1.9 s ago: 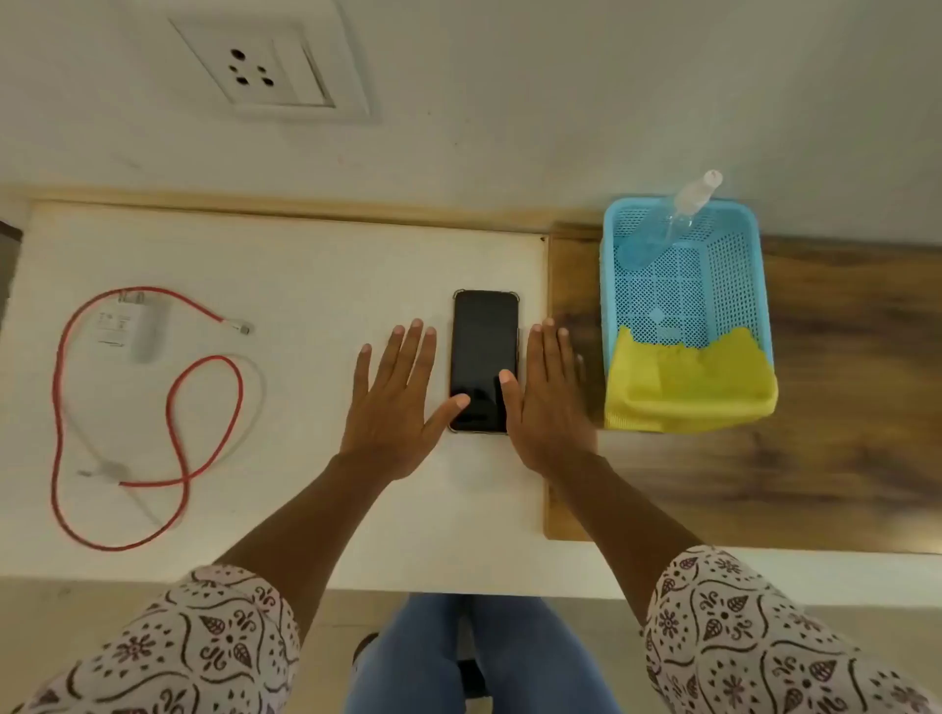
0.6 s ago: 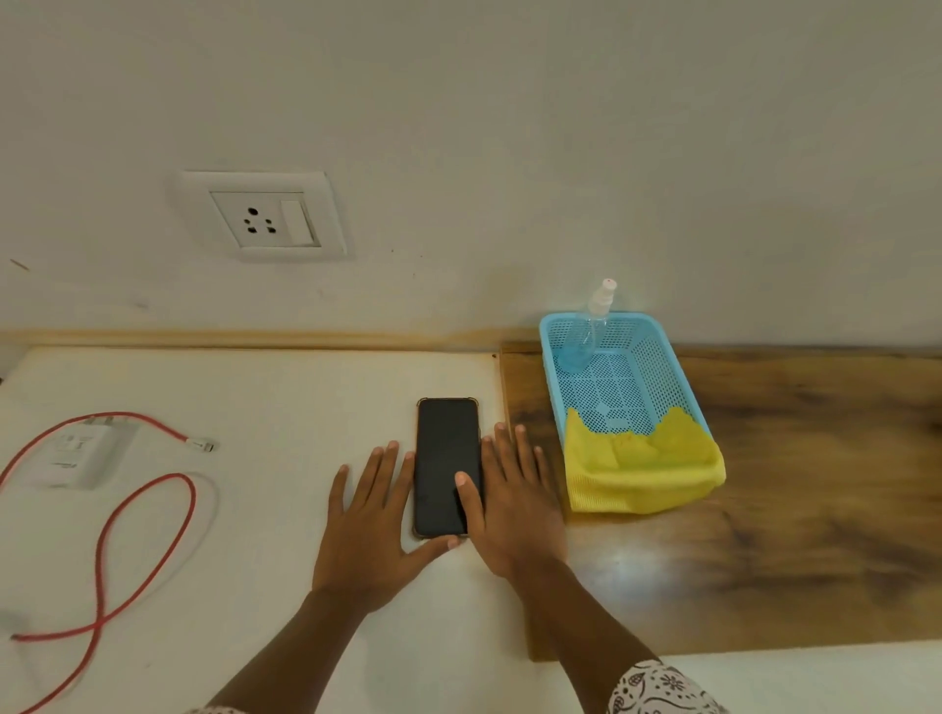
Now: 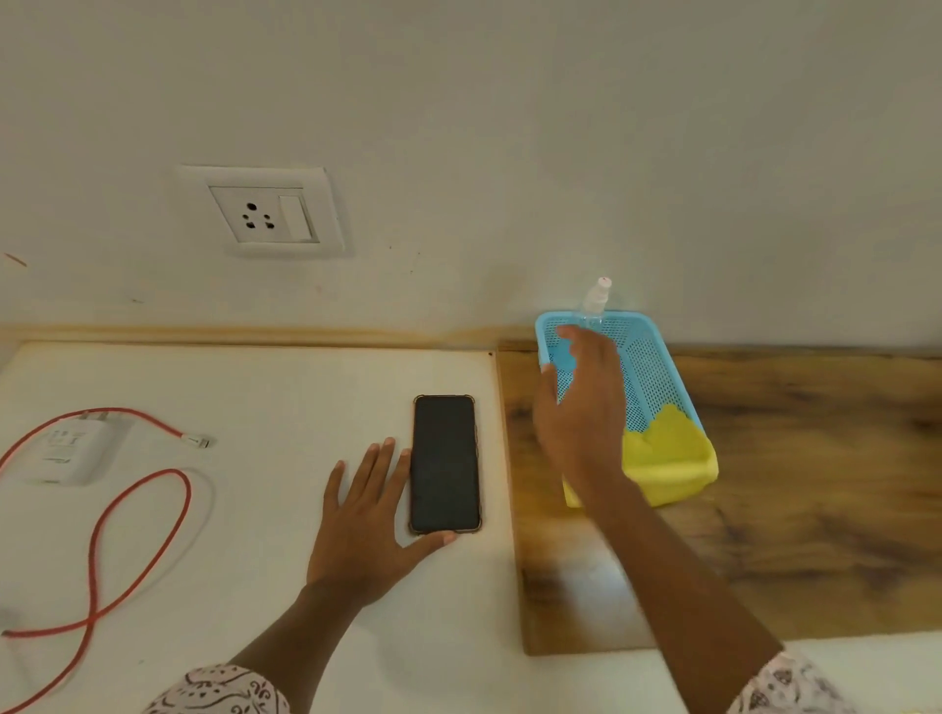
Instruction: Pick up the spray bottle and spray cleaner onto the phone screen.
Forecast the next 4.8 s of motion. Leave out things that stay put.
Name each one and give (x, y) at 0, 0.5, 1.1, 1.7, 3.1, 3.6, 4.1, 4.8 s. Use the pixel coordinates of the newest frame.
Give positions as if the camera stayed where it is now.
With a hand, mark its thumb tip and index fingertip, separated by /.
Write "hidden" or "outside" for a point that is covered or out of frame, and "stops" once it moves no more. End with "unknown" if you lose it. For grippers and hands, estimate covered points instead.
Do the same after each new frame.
small clear spray bottle: (592, 306) (586, 313) hidden hidden hidden (446, 503) (539, 360) (581, 313)
right hand: (560, 361)/(578, 327) (584, 303)/(608, 265) (446, 400)/(426, 361) (497, 379)/(466, 345) (468, 399)/(440, 349) (445, 532)/(415, 484) (517, 326)/(529, 276) (559, 315)/(600, 286)

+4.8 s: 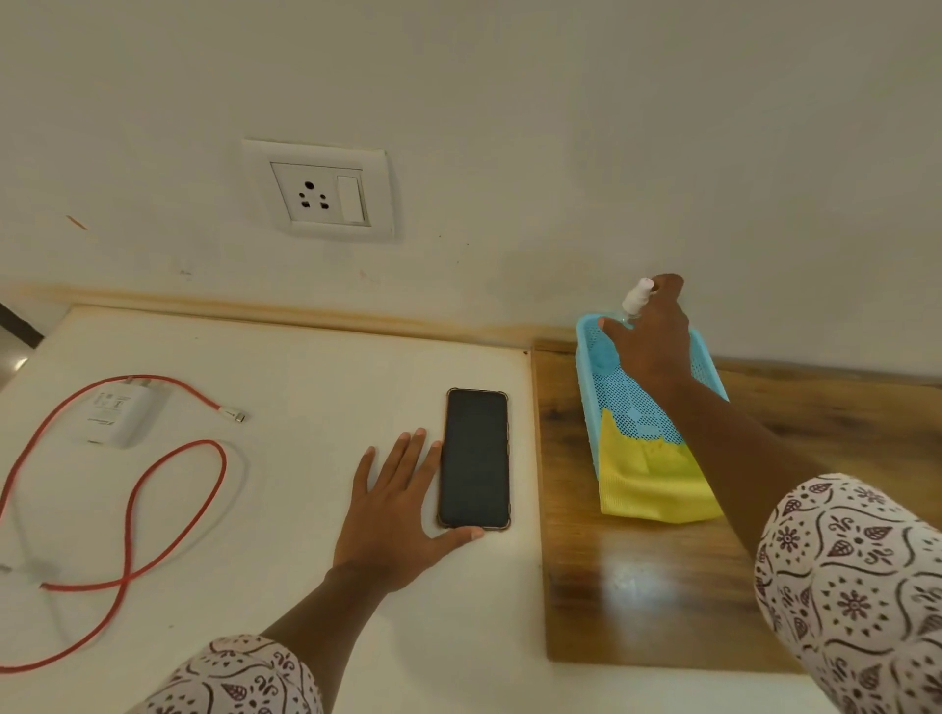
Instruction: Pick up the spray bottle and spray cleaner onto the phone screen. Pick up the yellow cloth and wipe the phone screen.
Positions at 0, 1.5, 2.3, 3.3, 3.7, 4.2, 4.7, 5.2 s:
yellow cloth: (653, 477) (712, 426) (455, 366) (481, 417) (482, 455) (486, 498) (529, 444) (463, 402)
left hand: (477, 522)/(436, 439) (478, 520)/(437, 436) (481, 522)/(437, 437) (479, 524)/(442, 448) (470, 519)/(444, 446) (465, 506)/(438, 456) (479, 524)/(442, 441) (484, 523)/(445, 452)
right hand: (602, 318)/(647, 290) (750, 394)/(708, 371) (501, 393)/(479, 358) (450, 467)/(456, 407) (448, 497)/(457, 439) (439, 561)/(450, 525) (532, 421)/(516, 446) (440, 442)/(434, 395)

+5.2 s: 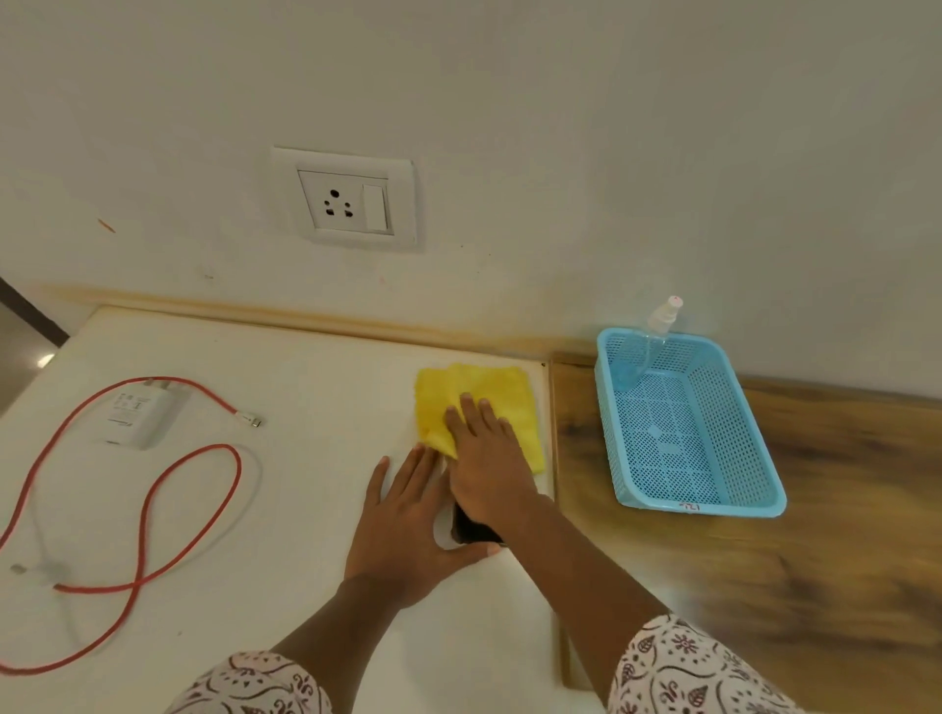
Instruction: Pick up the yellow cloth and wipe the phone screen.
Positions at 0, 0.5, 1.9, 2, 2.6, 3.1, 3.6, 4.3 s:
yellow cloth: (478, 414) (476, 450) (549, 510) (575, 457) (477, 425) (494, 507) (510, 534) (480, 420)
left hand: (498, 541)/(458, 464) (486, 540)/(461, 466) (494, 541)/(458, 455) (493, 541)/(457, 455) (494, 542)/(456, 468) (482, 527)/(451, 470) (492, 537)/(459, 457) (496, 540)/(455, 466)
right hand: (454, 454)/(449, 406) (461, 509)/(453, 443) (548, 497)/(534, 527) (601, 421)/(577, 430) (460, 467)/(457, 418) (465, 570)/(465, 503) (512, 551)/(494, 557) (444, 460)/(445, 410)

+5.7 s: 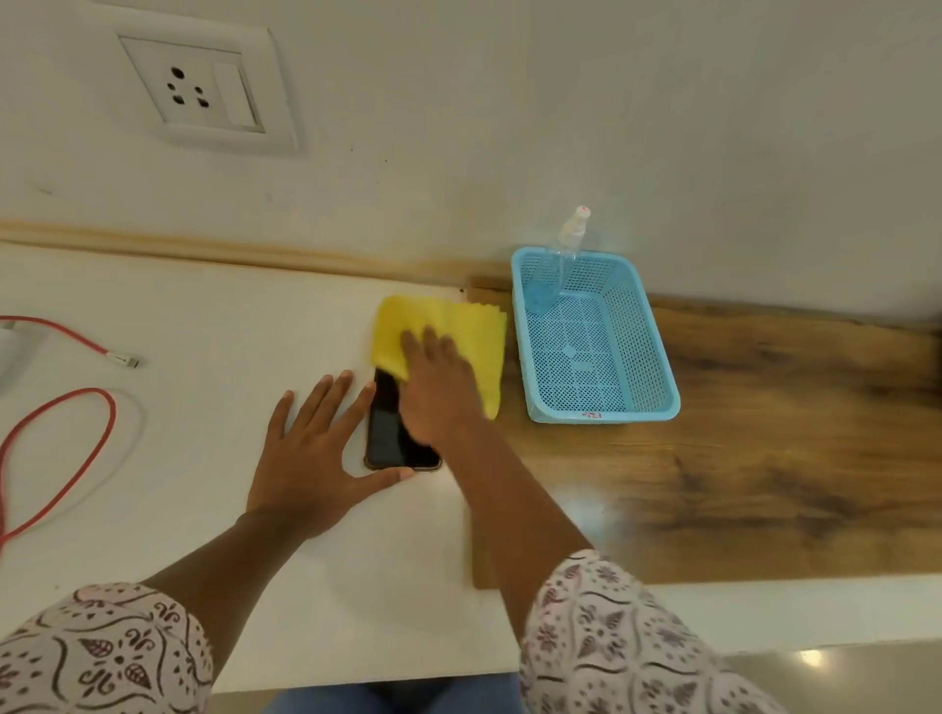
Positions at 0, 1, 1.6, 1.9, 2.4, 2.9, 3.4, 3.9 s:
yellow cloth: (442, 349) (498, 365) (397, 359) (410, 401) (402, 459) (605, 457) (605, 419) (587, 411)
left hand: (405, 468)/(368, 390) (404, 465)/(368, 382) (406, 465)/(368, 401) (391, 450)/(364, 400) (386, 447)/(364, 396) (402, 464)/(365, 380) stops
right hand: (403, 380)/(410, 323) (541, 327)/(514, 331) (359, 400)/(362, 349) (364, 459)/(376, 396) (356, 510)/(363, 451) (700, 408)/(657, 383) (566, 462)/(573, 381) (568, 432)/(563, 376)

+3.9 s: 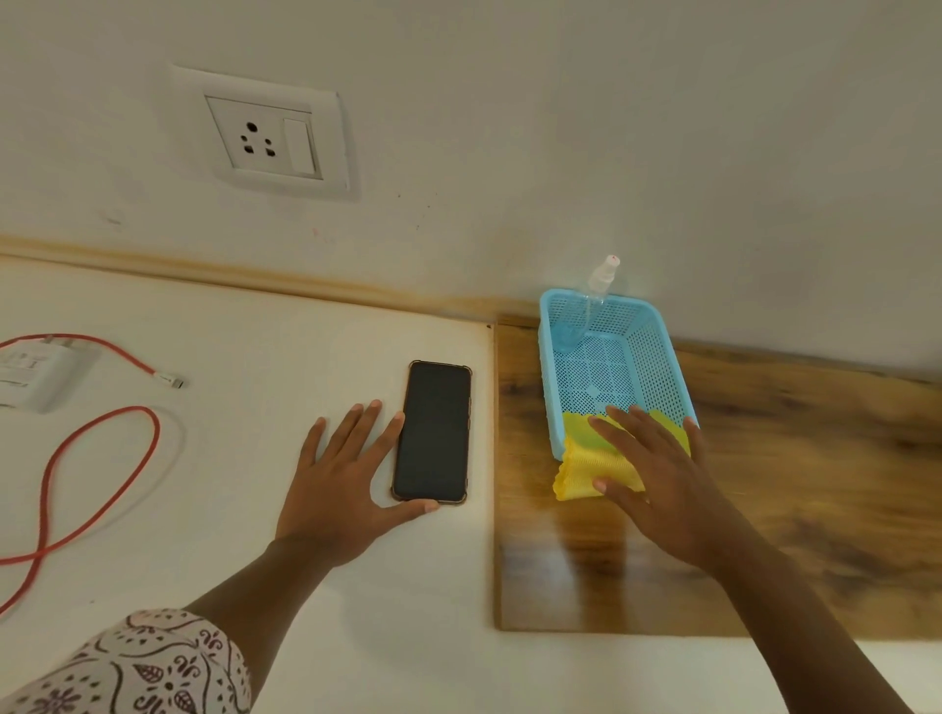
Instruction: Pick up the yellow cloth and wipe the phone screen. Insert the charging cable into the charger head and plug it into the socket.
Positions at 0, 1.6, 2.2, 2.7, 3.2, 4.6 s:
yellow cloth: (615, 453) (648, 465) stops
red charging cable: (44, 509) (44, 509) (104, 527) hidden outside (649, 629)
white charger head: (32, 374) (32, 374) (32, 374) (32, 374) (32, 374) (335, 583)
left hand: (430, 497)/(397, 408) (130, 471)/(68, 437) (192, 531)/(147, 532) (428, 576)/(433, 566) (395, 494)/(401, 474) (367, 639)/(343, 526)
right hand: (594, 473)/(591, 417) (586, 540)/(581, 471) (558, 557)/(549, 492) (323, 644)/(386, 512) (505, 442)/(474, 487) (652, 442)/(611, 450)

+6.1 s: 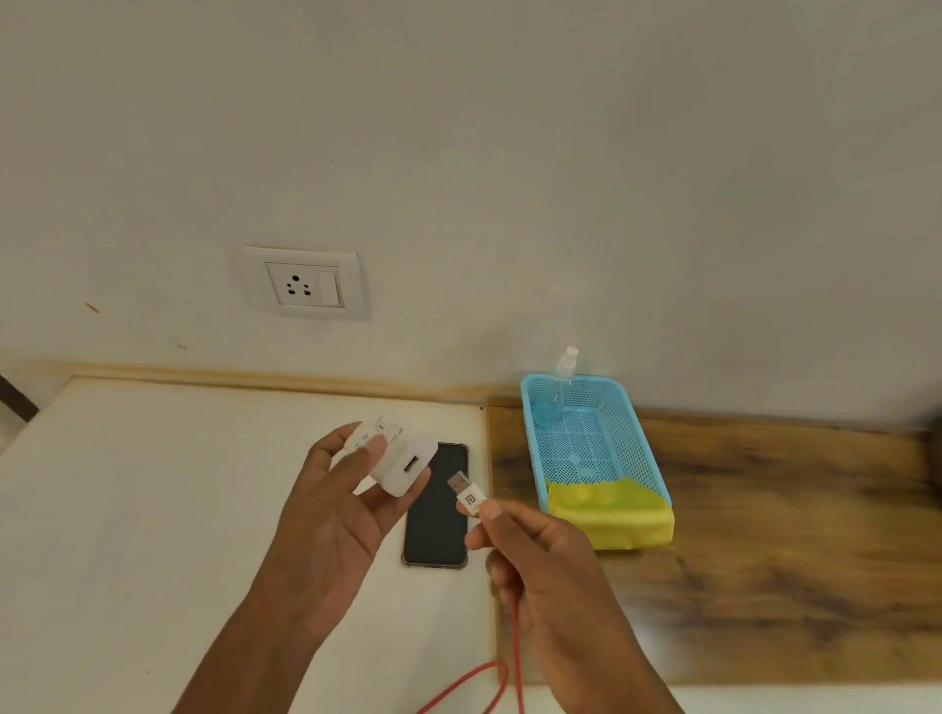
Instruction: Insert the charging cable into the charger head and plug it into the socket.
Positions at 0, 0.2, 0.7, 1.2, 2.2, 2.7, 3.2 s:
red charging cable: (503, 665) (479, 654) (487, 653) (488, 655) (586, 634) (462, 540) hidden
white charger head: (389, 453) (400, 426) (400, 420) (388, 423) (390, 437) (265, 319) hidden
left hand: (376, 451)/(373, 419) (380, 429)/(375, 398) (387, 430)/(370, 388) (380, 438)/(360, 393) (386, 437)/(367, 401) (237, 309)/(239, 299) unknown
right hand: (480, 500)/(461, 507) (464, 489)/(432, 499) (462, 464)/(431, 483) (456, 489)/(434, 480) (442, 503)/(444, 463) (420, 595)/(428, 616) unknown

